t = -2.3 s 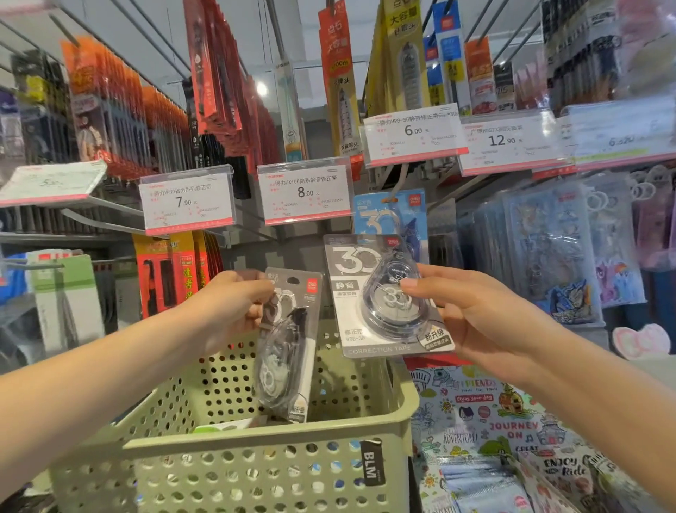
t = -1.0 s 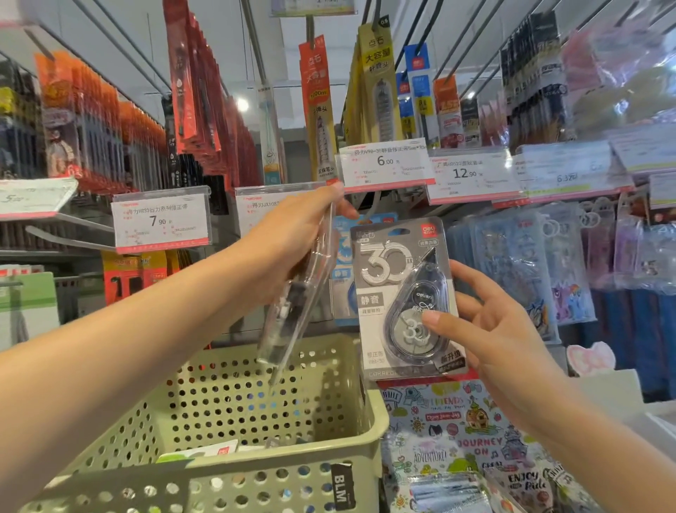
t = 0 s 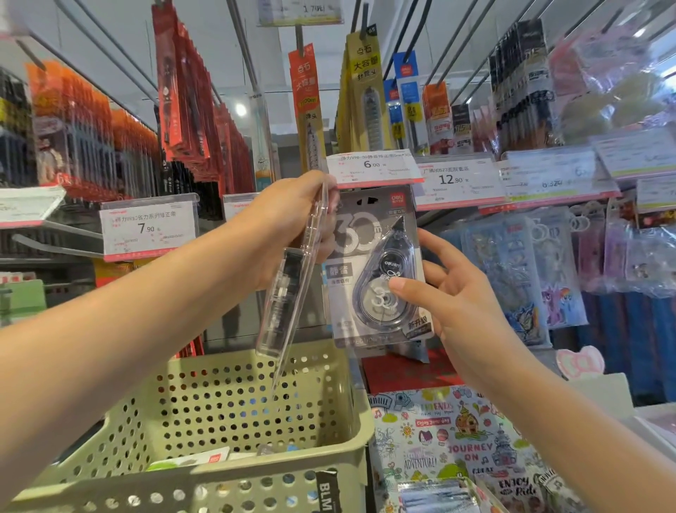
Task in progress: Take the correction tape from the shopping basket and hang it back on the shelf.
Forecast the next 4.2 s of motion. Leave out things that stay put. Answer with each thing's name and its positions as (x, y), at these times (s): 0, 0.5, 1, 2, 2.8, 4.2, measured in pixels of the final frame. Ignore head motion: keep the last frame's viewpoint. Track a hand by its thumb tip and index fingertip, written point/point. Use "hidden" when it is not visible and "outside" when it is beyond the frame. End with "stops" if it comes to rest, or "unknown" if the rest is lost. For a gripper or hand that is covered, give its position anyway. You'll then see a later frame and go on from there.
gray correction tape pack: (377, 268) (374, 273) (362, 276) (369, 280) (369, 280) hidden
gray correction tape pack: (296, 280) (297, 281) (297, 284) (333, 290) (388, 290) (372, 272)
left hand: (330, 179)/(325, 207) (333, 179)/(331, 207) (329, 185)/(325, 212) (336, 190)/(342, 216) (334, 195)/(346, 212) (331, 195)/(331, 216)
right hand: (390, 285)/(405, 228) (387, 283)/(404, 233) (370, 283)/(390, 242) (357, 322)/(362, 259) (396, 315)/(410, 267) (391, 276)/(390, 249)

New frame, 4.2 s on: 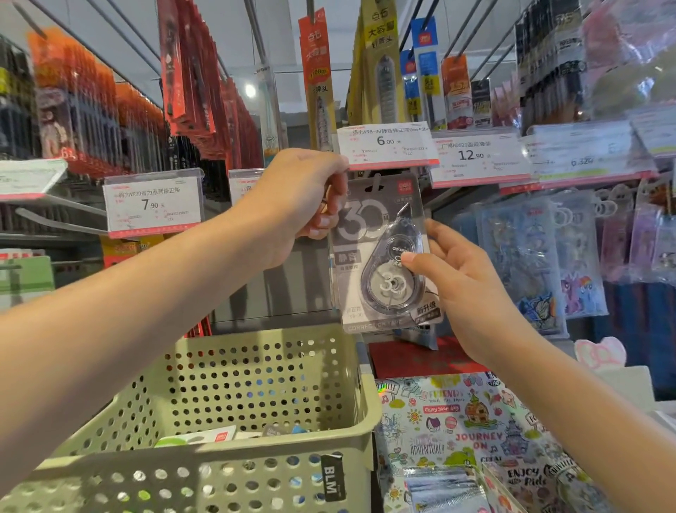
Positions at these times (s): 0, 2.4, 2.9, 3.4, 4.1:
gray correction tape pack: (383, 254) (367, 248) stops
gray correction tape pack: hidden (271, 462) (260, 419) (240, 344) (183, 351)
blue correction tape pack: hidden (319, 456) (310, 432) (292, 382) (305, 325)

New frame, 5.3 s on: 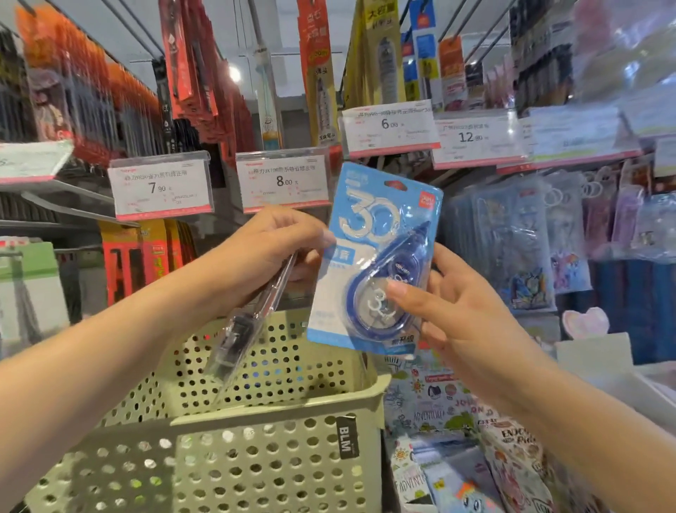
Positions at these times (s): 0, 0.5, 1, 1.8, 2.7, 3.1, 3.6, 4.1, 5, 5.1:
gray correction tape pack: (249, 326) (304, 266) (305, 248) (296, 248) (297, 249) (299, 250) (318, 252) (359, 254) (399, 244) (396, 238)
blue correction tape pack: (374, 260) (418, 269) (407, 252) (389, 229) (376, 242) (372, 243) (372, 242) (363, 243) (339, 246) (339, 246)
left hand: (335, 242)/(331, 270) (347, 142)/(361, 179) (347, 140)/(355, 158) (347, 139)/(332, 159) (343, 143)/(334, 161) (345, 141)/(335, 159) (348, 147)/(352, 159) (347, 145)/(354, 155) (343, 145)/(360, 154) (343, 145)/(360, 154)
right hand: (390, 290)/(379, 242) (439, 285)/(420, 239) (422, 268)/(409, 220) (401, 239)/(393, 200) (382, 248)/(383, 219) (375, 251)/(380, 222) (388, 249)/(413, 210) (315, 297)/(361, 203) (415, 253)/(418, 212) (412, 244)/(415, 203)

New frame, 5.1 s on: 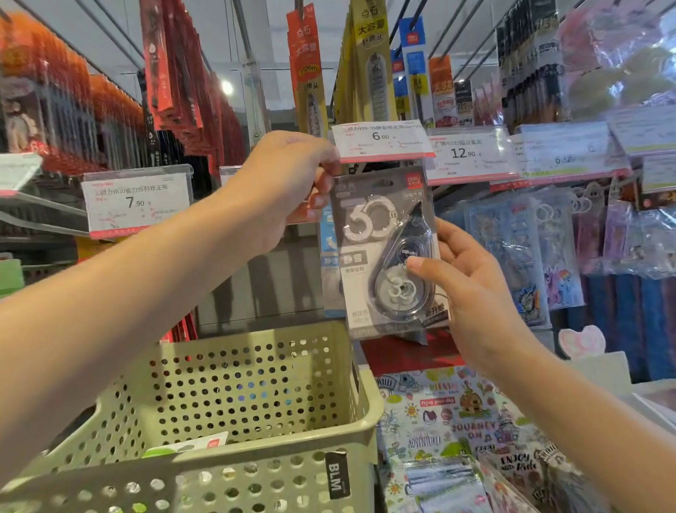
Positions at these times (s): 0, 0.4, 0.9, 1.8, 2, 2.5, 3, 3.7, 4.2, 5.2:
gray correction tape pack: (389, 254) (381, 246) (366, 255) (362, 254) stops
green and white correction tape pack: (187, 445) (187, 445) (187, 445) (187, 445) (187, 445) hidden hidden (175, 440) (172, 418) (151, 362)
left hand: (333, 159)/(350, 169) (331, 159)/(342, 172) (332, 165)/(347, 174) (333, 204)/(327, 223) (312, 253)/(295, 268) (172, 343)/(154, 339) (78, 398)/(125, 349) (88, 392)/(140, 346) (112, 400)/(119, 360) (143, 380)/(156, 338)
right hand: (405, 261)/(407, 219) (397, 251)/(395, 217) (380, 254)/(400, 206) (386, 259)/(393, 222) (354, 268)/(345, 249) (216, 360)/(208, 348) (178, 428)/(188, 424) (209, 447)/(204, 463) (203, 407)/(200, 405) (203, 321)/(197, 310)

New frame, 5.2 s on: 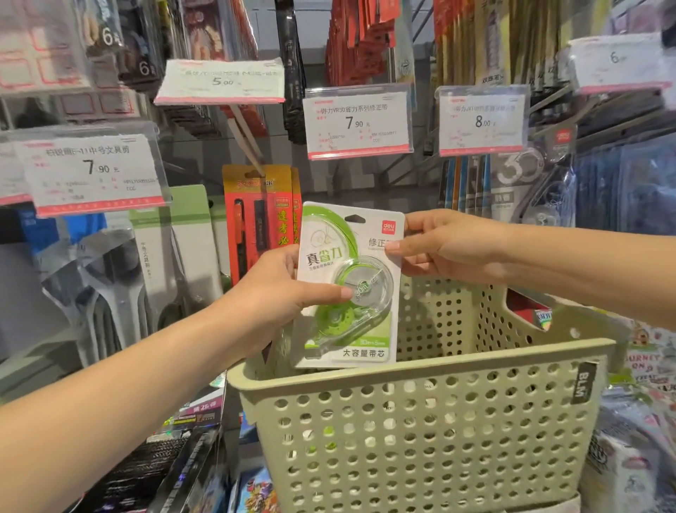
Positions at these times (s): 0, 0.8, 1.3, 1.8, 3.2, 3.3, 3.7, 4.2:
green and white correction tape pack: (349, 288) (303, 260) (294, 255) (285, 254) (288, 231) (286, 232) (280, 232) (279, 240)
green and white correction tape pack: hidden hidden (320, 376) (329, 366) (340, 302) (341, 293) (330, 283) (343, 279)
left hand: (350, 303)/(349, 266) (325, 268)/(300, 231) (314, 260)/(288, 223) (304, 254)/(276, 225) (301, 250)/(286, 216) (300, 247)/(287, 212) (298, 248)/(280, 221) (305, 241)/(287, 235)
right hand: (385, 252)/(368, 243) (341, 395)/(331, 387) (329, 391)/(319, 371) (333, 369)/(327, 364) (361, 240)/(355, 240) (363, 226)/(360, 222) (359, 218)/(357, 212) (365, 288)/(348, 273)

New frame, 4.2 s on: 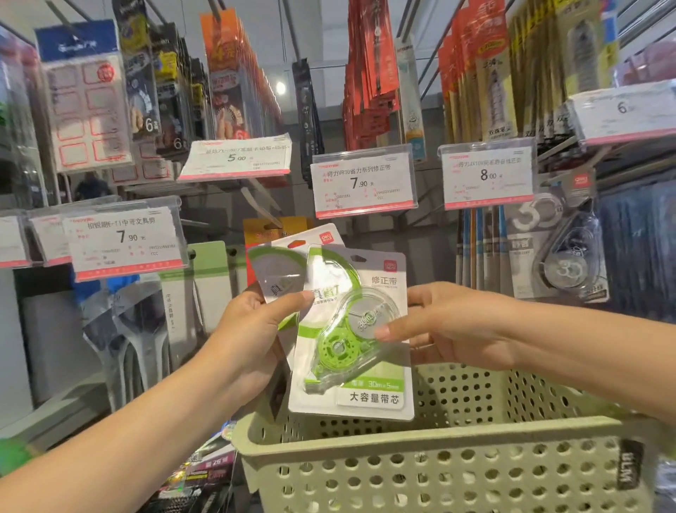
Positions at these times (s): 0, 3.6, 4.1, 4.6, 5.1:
green and white correction tape pack: (287, 296) (303, 307) (353, 302) (375, 285) (415, 305)
green and white correction tape pack: (352, 333) (369, 266) (369, 257) (369, 246) (369, 229)
left hand: (315, 293)/(297, 289) (293, 256)/(309, 227) (325, 254)/(342, 216) (344, 246)/(341, 198) (318, 255)/(348, 215)
right hand: (373, 344)/(358, 325) (369, 272)/(380, 257) (453, 308)/(381, 239) (391, 305)/(375, 254) (449, 333)/(416, 288)

